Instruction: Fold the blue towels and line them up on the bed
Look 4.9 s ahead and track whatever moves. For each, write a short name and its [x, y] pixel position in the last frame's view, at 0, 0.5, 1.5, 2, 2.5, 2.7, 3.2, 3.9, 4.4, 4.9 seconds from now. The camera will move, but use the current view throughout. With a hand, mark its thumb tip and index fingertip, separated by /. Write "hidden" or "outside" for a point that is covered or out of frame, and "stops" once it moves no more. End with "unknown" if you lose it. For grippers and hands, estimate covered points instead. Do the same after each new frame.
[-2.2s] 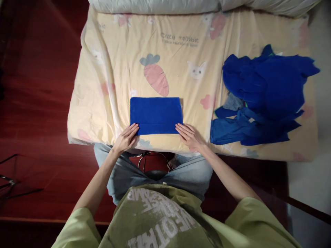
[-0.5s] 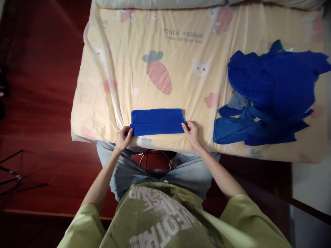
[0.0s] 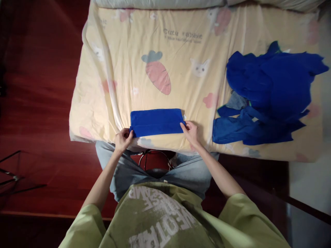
blue towel: [157, 123] [158, 122] [157, 125] [157, 121] [157, 121] [158, 121] [152, 122] [84, 112] [85, 108] [80, 109]
left hand: [133, 131]/[131, 132] [136, 135]/[138, 128] [133, 134]/[134, 129] [132, 121]/[131, 125] [132, 122]/[130, 120] [138, 128]/[141, 121] [123, 117]/[129, 114] [80, 84]/[88, 89] [86, 83]/[89, 82] [72, 86]/[75, 76]
right hand: [181, 123]/[182, 127] [182, 132]/[177, 127] [184, 128]/[180, 125] [181, 117]/[183, 121] [180, 116]/[183, 113] [179, 124]/[175, 118] [174, 131]/[168, 126] [84, 141]/[88, 143] [81, 132]/[82, 134] [88, 152]/[80, 148]

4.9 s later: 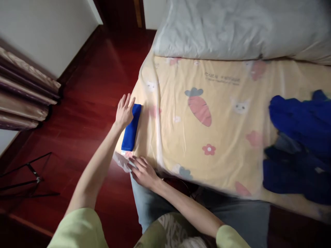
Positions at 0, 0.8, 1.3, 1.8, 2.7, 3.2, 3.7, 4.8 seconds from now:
blue towel: hidden hidden hidden outside outside [230, 222] [249, 230] outside
left hand: [134, 110]/[139, 102] [159, 184]/[158, 179] [158, 190]/[156, 183] [157, 186]/[157, 182] [212, 226]/[208, 211] [207, 243]/[210, 235] outside/[213, 243] outside
right hand: [133, 172]/[127, 167] [267, 218]/[254, 206] outside outside outside [209, 223]/[210, 216] [207, 243]/[203, 237] [302, 242]/[302, 228]

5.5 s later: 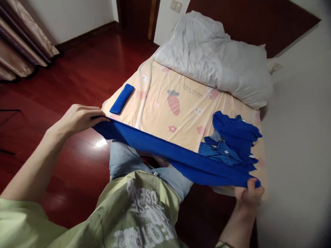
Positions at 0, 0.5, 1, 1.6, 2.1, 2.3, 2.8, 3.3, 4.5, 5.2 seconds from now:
blue towel: [168, 153] [163, 138] [203, 111] [196, 128] [163, 141] [171, 133] [169, 123] [170, 119] stops
left hand: [108, 119]/[105, 118] [112, 98]/[112, 95] [113, 55]/[102, 45] [106, 69]/[98, 60] unknown

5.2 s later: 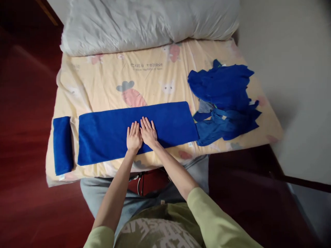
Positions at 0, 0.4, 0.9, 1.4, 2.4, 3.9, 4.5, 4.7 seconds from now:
lighter blue crumpled towel: [213, 130] [213, 130] [213, 130] [224, 129] [229, 133] stops
left hand: [141, 132]/[140, 123] [127, 136]/[120, 127] [101, 149]/[89, 143] [100, 151]/[88, 145] [100, 151]/[88, 145] [111, 129]/[101, 120] [123, 173]/[116, 162] [123, 173]/[116, 162]
right hand: [140, 129]/[139, 120] [152, 128]/[156, 119] [188, 130]/[193, 123] [216, 132]/[217, 127] [186, 136]/[190, 127] [175, 117]/[179, 108] [185, 158]/[185, 151] [168, 167]/[166, 165]

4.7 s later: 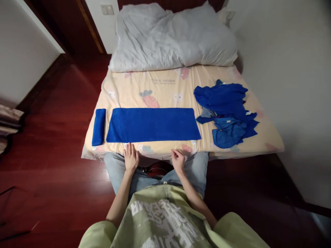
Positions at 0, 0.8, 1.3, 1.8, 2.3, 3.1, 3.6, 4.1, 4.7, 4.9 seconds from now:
blue towel: [153, 125] [153, 125] [152, 124] [154, 124] [154, 125] [153, 123] [160, 121] [162, 98] [177, 92] [176, 92]
left hand: [137, 151]/[133, 143] [137, 151]/[133, 143] [137, 151]/[133, 143] [141, 128]/[142, 128] [156, 109]/[155, 109] unknown
right hand: [172, 150]/[171, 150] [156, 137]/[156, 139] [155, 137]/[154, 142] [156, 138]/[155, 143] [156, 139]/[155, 144] [157, 139]/[156, 146] [169, 140]/[168, 146] [220, 94]/[216, 96] [275, 54]/[261, 57] [276, 58]/[265, 60]

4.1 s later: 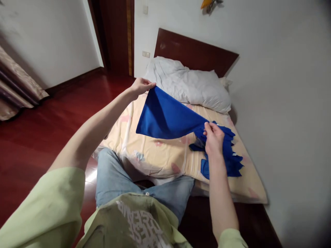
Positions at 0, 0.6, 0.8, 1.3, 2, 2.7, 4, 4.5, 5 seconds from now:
blue towel: [168, 116] [179, 114] [179, 114] [176, 117] [165, 143] [163, 119] [157, 142] stops
left hand: [156, 85]/[152, 89] [156, 73]/[149, 72] [155, 76]/[149, 74] [152, 78]/[146, 76] [142, 111]/[138, 110] [143, 121]/[141, 120] [137, 143]/[136, 146] [147, 123]/[147, 123] [149, 122]/[148, 122]
right hand: [206, 122]/[205, 125] [230, 107]/[228, 108] [230, 108]/[230, 109] [228, 109]/[230, 110] [205, 126]/[209, 125] [184, 132]/[187, 130] [175, 149]/[174, 151] [173, 132]/[173, 133] [175, 131]/[175, 132]

